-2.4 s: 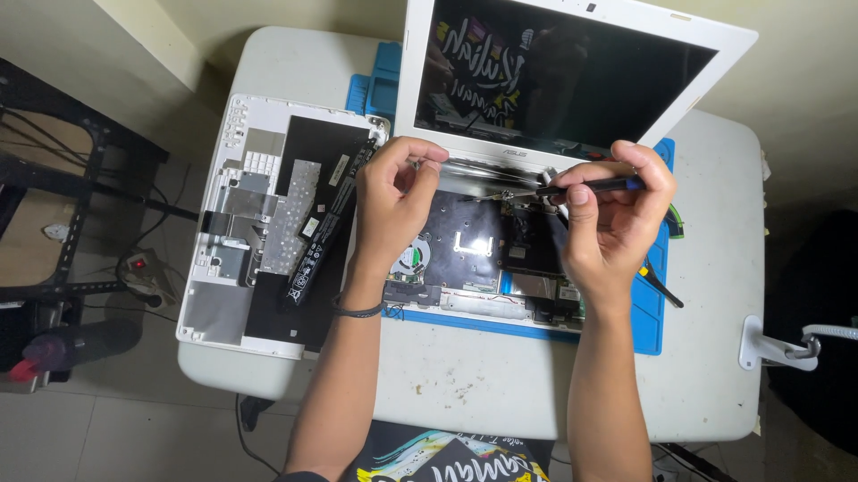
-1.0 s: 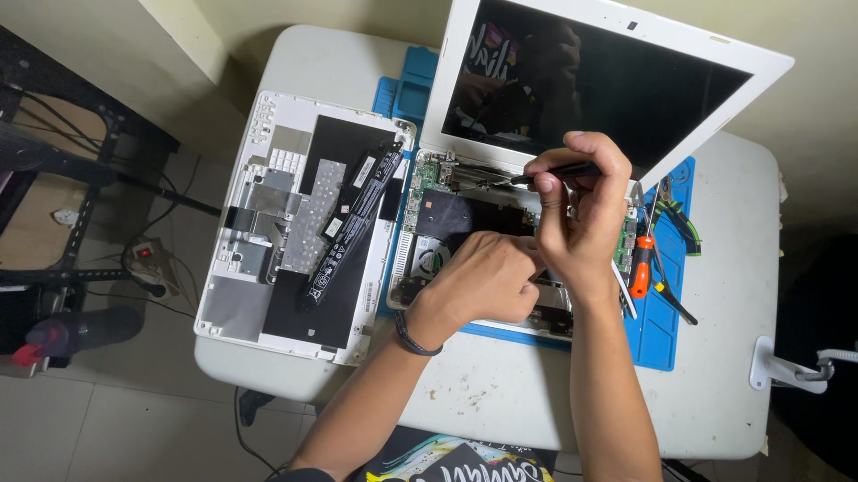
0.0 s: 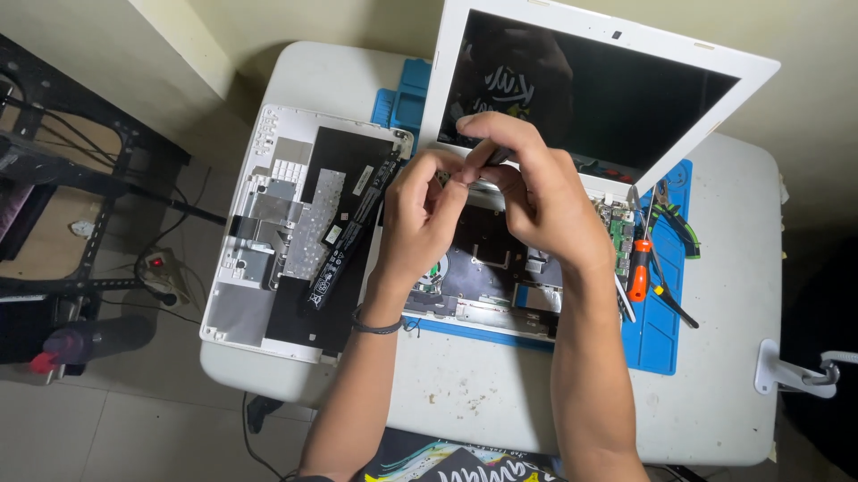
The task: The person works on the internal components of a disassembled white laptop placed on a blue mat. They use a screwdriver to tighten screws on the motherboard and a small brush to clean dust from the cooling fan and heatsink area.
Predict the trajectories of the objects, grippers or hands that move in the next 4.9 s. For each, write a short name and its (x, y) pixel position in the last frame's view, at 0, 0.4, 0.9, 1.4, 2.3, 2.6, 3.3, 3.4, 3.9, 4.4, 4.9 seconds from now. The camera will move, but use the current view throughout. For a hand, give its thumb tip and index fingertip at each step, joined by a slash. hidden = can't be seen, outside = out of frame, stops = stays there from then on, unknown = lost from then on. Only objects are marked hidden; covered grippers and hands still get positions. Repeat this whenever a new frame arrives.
black precision screwdriver with blue cap: (488, 161) (493, 149) (511, 125) (515, 124) (503, 132) (504, 133) (514, 133) (515, 136) (521, 148) (556, 153) (530, 156)
left hand: (463, 176)/(470, 173) (483, 164)/(491, 155) (491, 158)/(505, 150) (498, 149)/(507, 157) (493, 157)/(492, 163) (506, 163)/(495, 151) (498, 160)/(489, 148) (504, 165)/(507, 141) (499, 168)/(503, 152) (441, 174)/(463, 165) (435, 174)/(456, 166)
right hand: (476, 166)/(459, 123) (482, 155)/(466, 107) (503, 130)/(505, 75) (497, 130)/(499, 74) (501, 133)/(484, 88) (491, 134)/(488, 86) (493, 142)/(511, 66) (513, 125)/(517, 65) (541, 141)/(543, 79) (584, 130)/(612, 87) (547, 136)/(565, 93)

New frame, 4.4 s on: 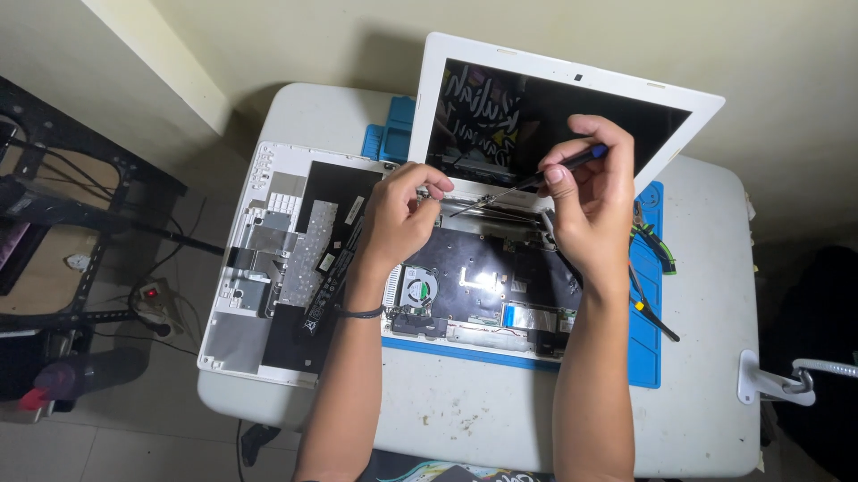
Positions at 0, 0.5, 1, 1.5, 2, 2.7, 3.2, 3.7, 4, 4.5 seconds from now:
black precision screwdriver with blue cap: (531, 181) (508, 185) (495, 189) (504, 190) (505, 193) (505, 194) (559, 183) (582, 179) (568, 183) (524, 176)
left hand: (428, 201)/(448, 192) (423, 201)/(442, 193) (426, 198)/(446, 193) (426, 201)/(449, 196) (425, 198)/(447, 197) (418, 195)/(441, 193) (448, 212)/(465, 203) (476, 198)/(490, 182) (490, 202)/(493, 185) (539, 287)/(525, 283)
right hand: (555, 161)/(577, 122) (522, 166)/(536, 129) (504, 186)/(506, 150) (492, 195)/(514, 168) (505, 198)/(509, 180) (512, 195)/(517, 182) (584, 173)/(607, 159) (602, 171)/(633, 159) (583, 177)/(613, 164) (546, 166)/(557, 162)

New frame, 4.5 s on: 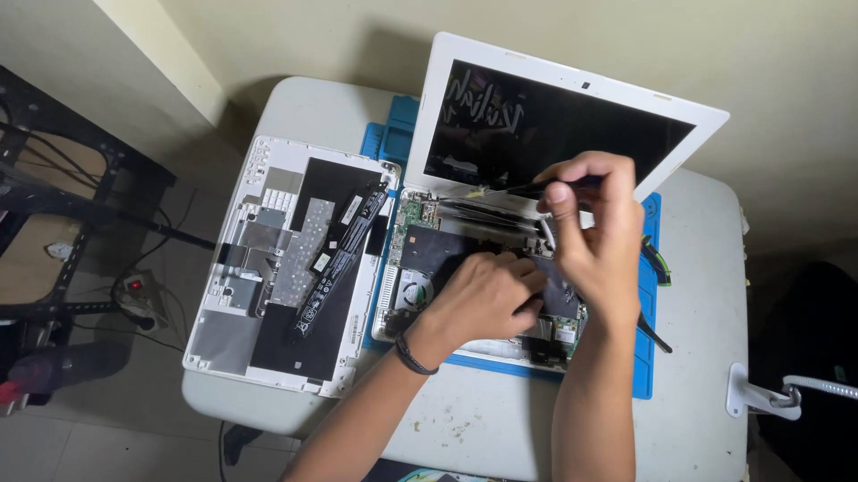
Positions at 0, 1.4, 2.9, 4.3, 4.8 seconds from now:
black precision screwdriver with blue cap: (534, 189) (447, 202) (426, 180) (433, 183) (426, 187)
left hand: (541, 299)/(527, 295) (528, 300)/(518, 304) (525, 297)/(523, 296) (499, 258)/(485, 275) (500, 259)/(484, 273)
right hand: (557, 179)/(568, 176) (470, 199)/(458, 208) (432, 179)/(426, 174) (449, 165)/(452, 171) (428, 173)/(468, 179)

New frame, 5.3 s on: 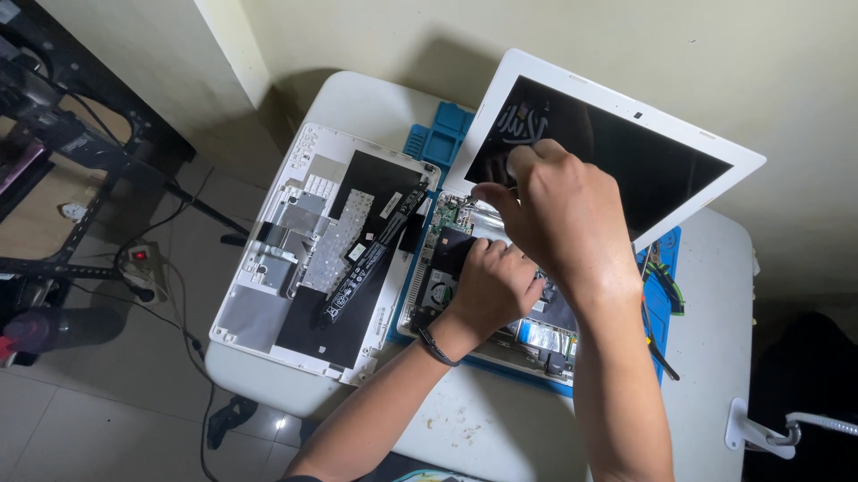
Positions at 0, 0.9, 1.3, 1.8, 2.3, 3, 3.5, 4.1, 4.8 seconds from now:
black precision screwdriver with blue cap: (540, 215) (647, 255) (650, 252) (645, 258) (662, 250) (512, 222) (504, 220) (491, 214) (480, 211)
left hand: (531, 269)/(514, 284) (520, 242)/(538, 241) (550, 243)/(547, 238) (560, 252)/(565, 257) (554, 266)/(545, 269) (557, 314)/(554, 317) (554, 311)/(548, 316) (549, 311)/(543, 318) (550, 306)/(540, 317)
right hand: (480, 193)/(525, 192) (703, 248)/(693, 260) (697, 244)/(689, 258) (668, 246)/(662, 259) (665, 246)/(704, 239) (532, 215)/(530, 210) (522, 213)/(522, 210) (497, 206)/(508, 202) (469, 210)/(469, 217)

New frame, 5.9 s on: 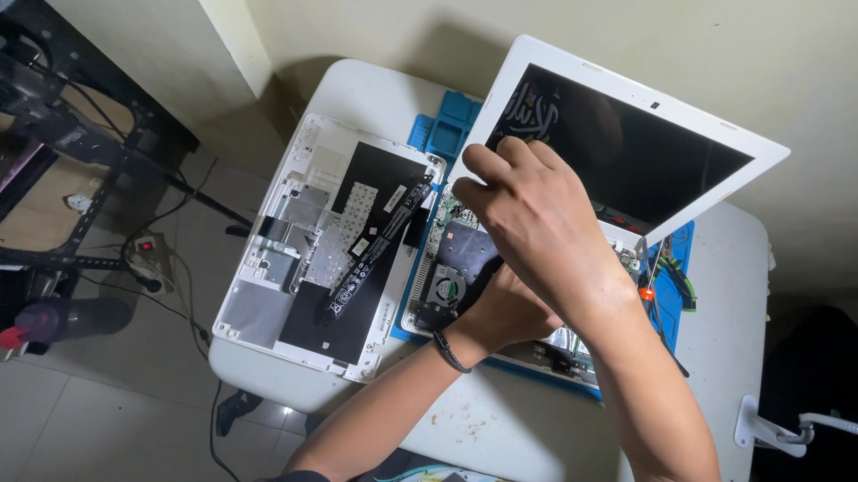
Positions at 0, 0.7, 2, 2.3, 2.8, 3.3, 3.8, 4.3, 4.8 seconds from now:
left hand: (551, 290)/(538, 311) (556, 288)/(538, 306) (559, 274)/(541, 291) (558, 274)/(545, 289) (553, 275)/(544, 291) (550, 275)/(541, 290) (551, 275)/(542, 290) (552, 278)/(542, 292) (561, 256)/(557, 255)
right hand: (506, 194)/(490, 216) (487, 188)/(489, 204) (488, 205)/(469, 214) (496, 190)/(490, 199) (501, 217)/(495, 192) (517, 207)/(499, 192) (518, 211)/(491, 207) (540, 210)/(510, 200) (668, 252)/(665, 248)

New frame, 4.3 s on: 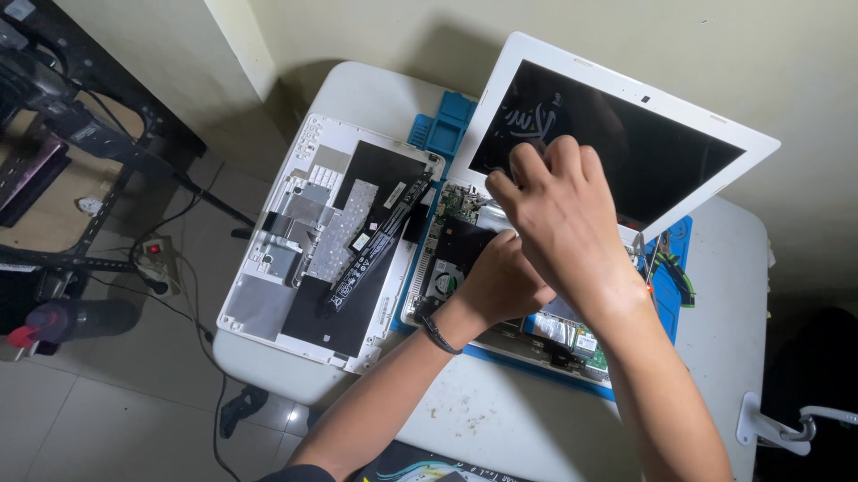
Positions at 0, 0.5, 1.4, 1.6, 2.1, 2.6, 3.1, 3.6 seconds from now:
black precision screwdriver with blue cap: hidden (635, 231) (636, 249) (627, 252) (631, 249) (665, 219) (487, 230) (487, 231)
left hand: (548, 269)/(538, 283) (556, 246)/(551, 245) (575, 244)/(580, 241) (572, 244)/(578, 240) (567, 243)/(571, 240) (564, 274)/(545, 248) (532, 279)/(541, 251) (463, 233)/(469, 216)
right hand: (534, 200)/(504, 190) (658, 239)/(655, 235) (639, 249)/(632, 246) (632, 254)/(626, 246) (643, 253)/(637, 241) (709, 216)/(742, 218) (499, 223)/(509, 212) (495, 225)/(507, 213)

